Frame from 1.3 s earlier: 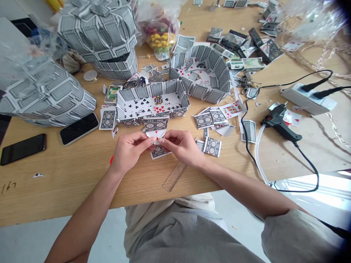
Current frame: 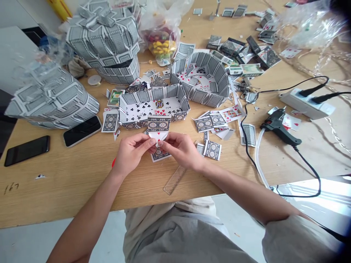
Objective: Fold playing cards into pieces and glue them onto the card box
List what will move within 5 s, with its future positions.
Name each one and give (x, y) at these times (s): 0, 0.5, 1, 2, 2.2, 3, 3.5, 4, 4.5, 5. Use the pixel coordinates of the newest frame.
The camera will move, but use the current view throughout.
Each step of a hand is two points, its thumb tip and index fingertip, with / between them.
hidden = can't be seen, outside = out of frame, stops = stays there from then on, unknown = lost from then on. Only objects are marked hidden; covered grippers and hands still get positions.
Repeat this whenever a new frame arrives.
left hand: (156, 140)/(155, 142) (152, 137)/(151, 138) (155, 140)/(152, 140) (155, 139)/(153, 141) (154, 139)/(152, 141) (152, 138)/(152, 141) (151, 135)/(150, 140) (152, 137)/(150, 141) (151, 137)/(151, 143) (154, 141)/(151, 145)

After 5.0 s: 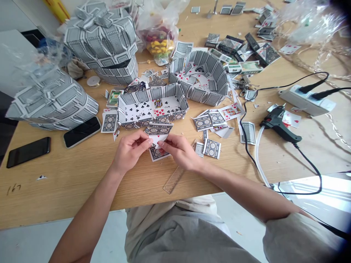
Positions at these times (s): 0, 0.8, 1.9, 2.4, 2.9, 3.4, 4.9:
left hand: (153, 141)/(150, 145) (155, 142)/(148, 152) (156, 143)/(151, 151) (156, 143)/(150, 152) (151, 139)/(147, 150) (150, 140)/(145, 152) (144, 141)/(147, 149)

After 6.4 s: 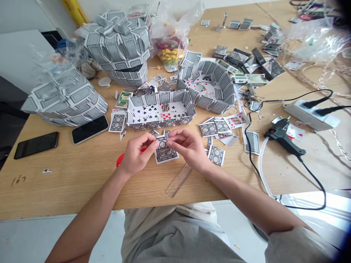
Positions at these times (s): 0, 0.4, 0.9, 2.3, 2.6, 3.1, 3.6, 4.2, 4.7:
folded playing card with red pip: (162, 139) (164, 140) (175, 156) (155, 105) (131, 94) (129, 95) (129, 101) (133, 102) (135, 105)
left hand: (159, 142)/(155, 148) (160, 143)/(158, 149) (162, 145)/(162, 145) (159, 144)/(158, 148) (158, 144)/(159, 146) stops
right hand: (167, 143)/(170, 136) (167, 141)/(167, 142) (164, 141)/(161, 154) (146, 116)/(148, 105) (130, 104)/(129, 97) (128, 105)/(128, 99) (126, 114)/(122, 101) (127, 109)/(126, 106) (129, 112)/(128, 109)

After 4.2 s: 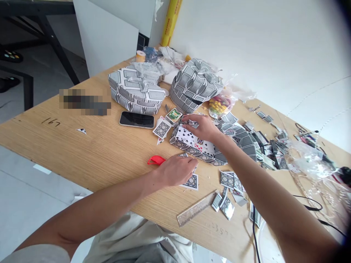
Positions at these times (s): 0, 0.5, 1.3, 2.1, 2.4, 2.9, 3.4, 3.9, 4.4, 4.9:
folded playing card with red pip: (190, 123) (189, 126) (196, 136) hidden hidden (194, 103) (211, 118) (216, 124) (224, 140) (199, 177)
left hand: (191, 168)/(192, 168) (190, 168)/(191, 169) (198, 164)/(192, 168) (181, 122)/(183, 115) (182, 119)/(185, 113) (193, 107)/(194, 103) (216, 115)/(209, 114) (214, 120)/(205, 122) (226, 133)/(206, 141) (198, 165)/(193, 166)
right hand: (183, 126)/(180, 122) (182, 128)/(179, 124) (194, 135)/(193, 130) (178, 144)/(179, 135) (178, 143)/(176, 134) (189, 135)/(191, 125) (221, 120)/(214, 126) (227, 119)/(222, 125) (234, 131)/(226, 134) (203, 170)/(195, 167)

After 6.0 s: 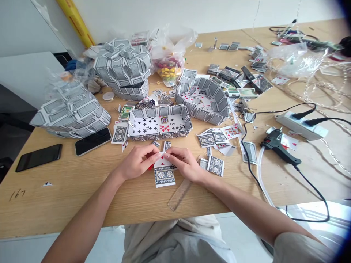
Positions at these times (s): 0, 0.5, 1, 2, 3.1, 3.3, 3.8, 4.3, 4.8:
folded playing card with red pip: (164, 170) (163, 171) (166, 175) (164, 173) (217, 207) (217, 207) (209, 199) (201, 190) (202, 189)
clear plastic ruler: (179, 194) (179, 194) (179, 194) (179, 194) (191, 187) (195, 180) (183, 185) (168, 191) (150, 199)
left hand: (161, 155)/(159, 161) (161, 155)/(158, 163) (164, 160)/(159, 165) (163, 157)/(159, 162) (184, 181)/(177, 180) (192, 183)/(185, 175) (163, 186)/(162, 188) (172, 195)/(177, 179) (177, 190)/(186, 180)
right hand: (163, 155)/(165, 163) (163, 156)/(167, 164) (165, 157)/(170, 168) (163, 159)/(169, 166) (202, 189)/(200, 193) (204, 193)/(203, 194) (199, 187)/(202, 184) (200, 207)/(189, 194) (201, 210)/(188, 197)

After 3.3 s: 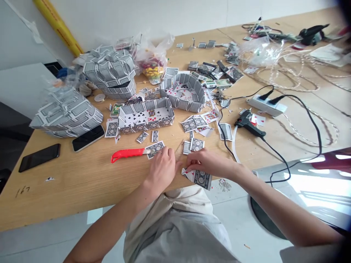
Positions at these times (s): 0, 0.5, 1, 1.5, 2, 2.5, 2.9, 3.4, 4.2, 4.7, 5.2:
folded playing card with red pip: (199, 178) (192, 172) (184, 166) (185, 165) (186, 165) (187, 165) (187, 165) (186, 166) stops
clear plastic ruler: (177, 155) (166, 159) (153, 163) (138, 168) stops
left hand: (178, 162)/(172, 157) (152, 166)/(151, 167) (160, 171)/(164, 159) (165, 168)/(173, 160) (166, 167)/(175, 161) (170, 165)/(178, 160) (169, 165)/(178, 160) (165, 166)/(174, 161) (160, 168)/(170, 162) (160, 168)/(169, 162) (163, 168)/(170, 161)
right hand: (188, 168)/(188, 170) (183, 164)/(186, 161) (183, 178)/(175, 170) (184, 181)/(174, 172) (184, 182)/(173, 170) (184, 183)/(174, 170) stops

